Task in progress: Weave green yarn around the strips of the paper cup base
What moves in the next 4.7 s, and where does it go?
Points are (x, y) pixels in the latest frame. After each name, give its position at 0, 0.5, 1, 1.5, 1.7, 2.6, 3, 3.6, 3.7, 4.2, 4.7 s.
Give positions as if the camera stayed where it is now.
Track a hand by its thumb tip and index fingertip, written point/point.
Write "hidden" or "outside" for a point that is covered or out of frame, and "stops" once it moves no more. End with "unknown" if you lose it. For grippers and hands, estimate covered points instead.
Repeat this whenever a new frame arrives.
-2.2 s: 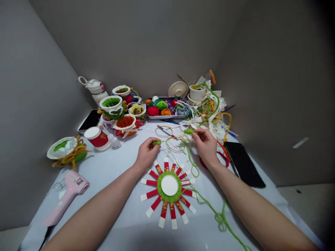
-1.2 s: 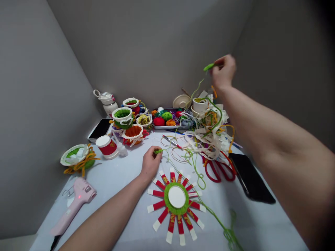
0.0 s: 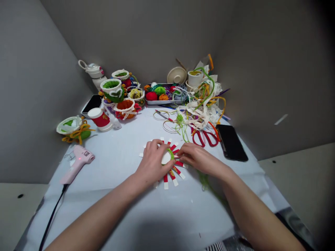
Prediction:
red and white cut paper cup base: (167, 159) (165, 154) (164, 155) (161, 155) (162, 155) (162, 159) stops
left hand: (172, 159)/(171, 148) (170, 159)/(169, 150) (169, 160)/(169, 151) (164, 158)/(169, 155) (163, 158)/(169, 156) (166, 162)/(168, 159) (167, 163)/(169, 160) (163, 159)/(171, 152) (162, 159)/(170, 156) (167, 165)/(168, 160) (166, 164)/(168, 160)
right hand: (180, 157)/(179, 159) (176, 157)/(178, 163) (179, 157)/(179, 159) (182, 169)/(177, 171) (183, 171)/(177, 174) (188, 174)/(189, 182) (179, 152)/(179, 158) (181, 157)/(175, 157) (181, 162)/(175, 163) (183, 180)/(186, 189) (181, 165)/(182, 171)

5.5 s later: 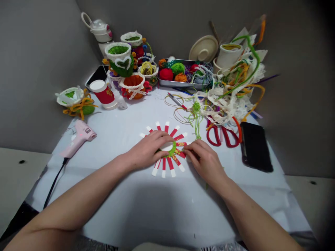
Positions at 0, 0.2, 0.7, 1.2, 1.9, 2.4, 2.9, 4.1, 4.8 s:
left hand: (170, 152)/(176, 143) (166, 150)/(175, 153) (170, 159)/(173, 153) (171, 160)/(174, 153) (170, 160)/(174, 158) (172, 158)/(176, 153) (162, 151)/(175, 151) (164, 153)/(173, 158) (163, 150)/(175, 152)
right hand: (186, 150)/(184, 152) (186, 160)/(181, 161) (186, 180)/(189, 189) (190, 175)/(191, 184) (190, 166)/(190, 173) (187, 149)/(187, 154) (187, 160)/(182, 162) (187, 150)/(189, 157) (186, 154)/(182, 156)

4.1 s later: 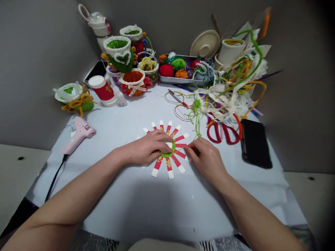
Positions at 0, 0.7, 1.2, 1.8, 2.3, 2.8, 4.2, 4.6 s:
left hand: (164, 150)/(173, 155) (163, 147)/(175, 149) (161, 151)/(170, 160) (162, 151)/(171, 159) (167, 153)/(173, 150) (160, 148)/(170, 147) (166, 157)/(171, 153) (163, 152)/(172, 144)
right hand: (187, 148)/(189, 154) (186, 151)/(182, 153) (187, 176)/(190, 185) (188, 150)/(189, 156) (186, 146)/(187, 152) (187, 156)/(181, 158) (185, 147)/(185, 152) (185, 150)/(183, 152)

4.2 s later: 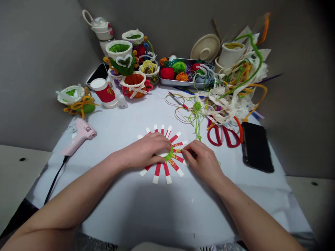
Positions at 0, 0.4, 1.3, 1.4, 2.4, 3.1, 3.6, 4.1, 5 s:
left hand: (166, 160)/(171, 155) (164, 154)/(172, 146) (164, 150)/(173, 155) (164, 150)/(173, 154) (168, 155)/(175, 144) (164, 148)/(174, 151) (165, 149)/(173, 152) (169, 158)/(173, 158) (161, 147)/(172, 148)
right hand: (185, 149)/(185, 155) (185, 152)/(183, 154) (186, 178)/(187, 188) (187, 174)/(187, 183) (186, 152)/(185, 156) (181, 179)/(177, 185) (183, 162)/(184, 168) (183, 154)/(184, 160) (178, 174)/(177, 181)

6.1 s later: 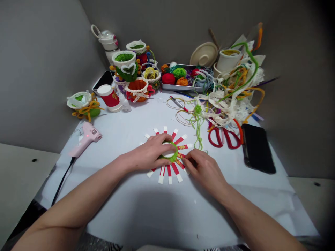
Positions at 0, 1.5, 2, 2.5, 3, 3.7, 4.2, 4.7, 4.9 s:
left hand: (170, 162)/(175, 153) (168, 157)/(175, 154) (174, 161)/(177, 147) (166, 156)/(177, 150) (166, 158)/(175, 151) (165, 157)/(177, 150) (167, 153)/(177, 142) (163, 153)/(176, 147) (164, 154)/(176, 148)
right hand: (185, 158)/(188, 164) (188, 155)/(191, 162) (187, 154)/(189, 160) (186, 171)/(185, 177) (194, 176)/(195, 186) (188, 151)/(188, 155) (188, 153)/(186, 156) (187, 173)/(188, 181) (189, 181)/(191, 192)

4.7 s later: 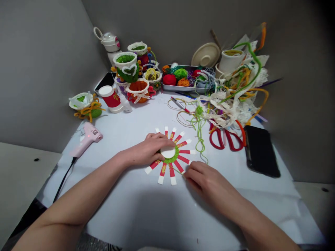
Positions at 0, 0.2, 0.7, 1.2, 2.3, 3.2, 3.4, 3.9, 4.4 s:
green yarn: (200, 138) (200, 140) (200, 138) (199, 133) (200, 140) (201, 142) (200, 136) (200, 129) (200, 127)
left hand: (163, 155)/(177, 149) (164, 155)/(176, 149) (163, 156)/(176, 149) (168, 158)/(177, 148) (165, 157)/(177, 149) (165, 157)/(176, 149) (165, 157)/(176, 149) (165, 157)/(177, 146) (144, 121)/(146, 124)
right hand: (188, 175)/(189, 183) (189, 184)/(191, 194) (191, 164)/(192, 170) (188, 151)/(189, 157) (193, 183)/(195, 195) (200, 179)/(193, 180) (193, 159)/(192, 164) (187, 148)/(187, 152) (187, 147)/(187, 151)

